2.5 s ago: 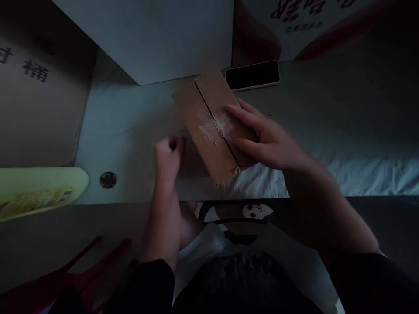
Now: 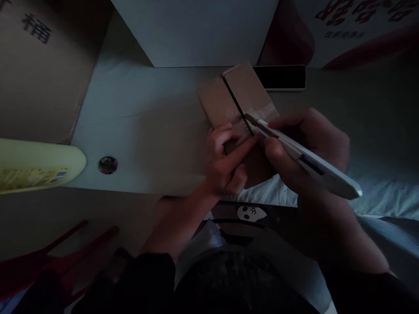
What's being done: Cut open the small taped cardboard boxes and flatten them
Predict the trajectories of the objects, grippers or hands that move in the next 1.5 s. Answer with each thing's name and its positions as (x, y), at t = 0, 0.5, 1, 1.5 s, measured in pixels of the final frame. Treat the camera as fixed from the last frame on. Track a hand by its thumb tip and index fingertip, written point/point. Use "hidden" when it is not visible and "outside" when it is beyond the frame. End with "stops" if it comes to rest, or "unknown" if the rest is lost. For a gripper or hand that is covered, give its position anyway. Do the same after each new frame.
white utility knife: (304, 157) (295, 158) (313, 166) hidden
left hand: (246, 168)/(259, 141) (244, 168)/(257, 142) (246, 169)/(245, 148) (228, 163)/(226, 140)
right hand: (264, 140)/(267, 137) (261, 144)/(260, 139) (269, 150)/(266, 150) (350, 116)/(351, 112)

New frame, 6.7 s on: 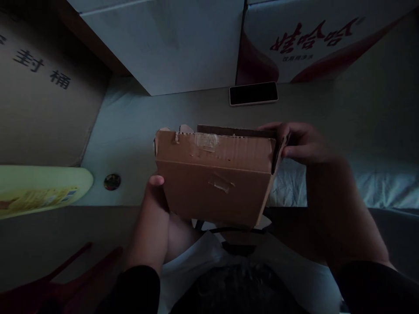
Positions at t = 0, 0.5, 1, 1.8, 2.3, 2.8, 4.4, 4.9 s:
small brown cardboard box: (215, 176) (217, 186) (203, 153) (211, 149) (204, 145) (204, 146) (413, 51) (410, 51)
right hand: (279, 156)/(284, 150) (318, 217)/(294, 194) (243, 152)/(256, 103) (252, 150)/(251, 117) (252, 137)/(247, 122) (281, 120)/(270, 117) outside unknown

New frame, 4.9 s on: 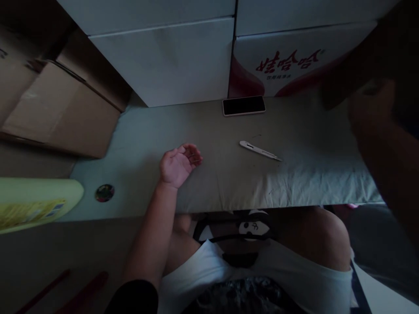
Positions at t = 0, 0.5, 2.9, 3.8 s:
small brown cardboard box: (360, 74) (351, 74) stops
white utility knife: (259, 151) (254, 149) (325, 125) (305, 132)
taped brown cardboard box: (62, 112) (62, 112) (241, 128) (241, 128)
left hand: (177, 146)/(190, 149) (186, 150)/(194, 152) (199, 153)/(180, 132) (196, 155)/(201, 135)

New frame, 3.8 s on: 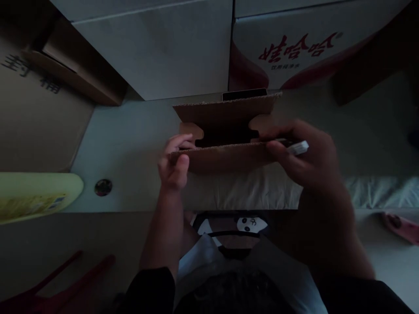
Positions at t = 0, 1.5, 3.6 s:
white utility knife: (296, 148) (268, 142) hidden
taped brown cardboard box: (226, 135) (212, 125) (249, 151)
right hand: (262, 145)/(265, 144) (252, 165)/(249, 120) (276, 144)/(283, 149)

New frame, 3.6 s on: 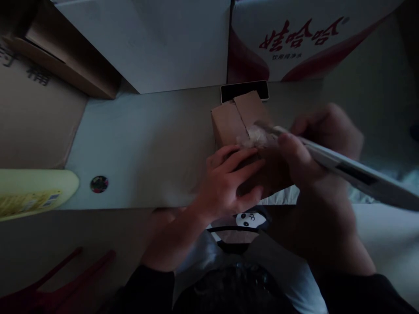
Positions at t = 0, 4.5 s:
white utility knife: (340, 166) (296, 150)
taped brown cardboard box: (249, 140) (215, 121)
left hand: (262, 188)/(263, 163) (191, 162)/(180, 156)
right hand: (277, 136)/(284, 141) (245, 156)/(242, 145)

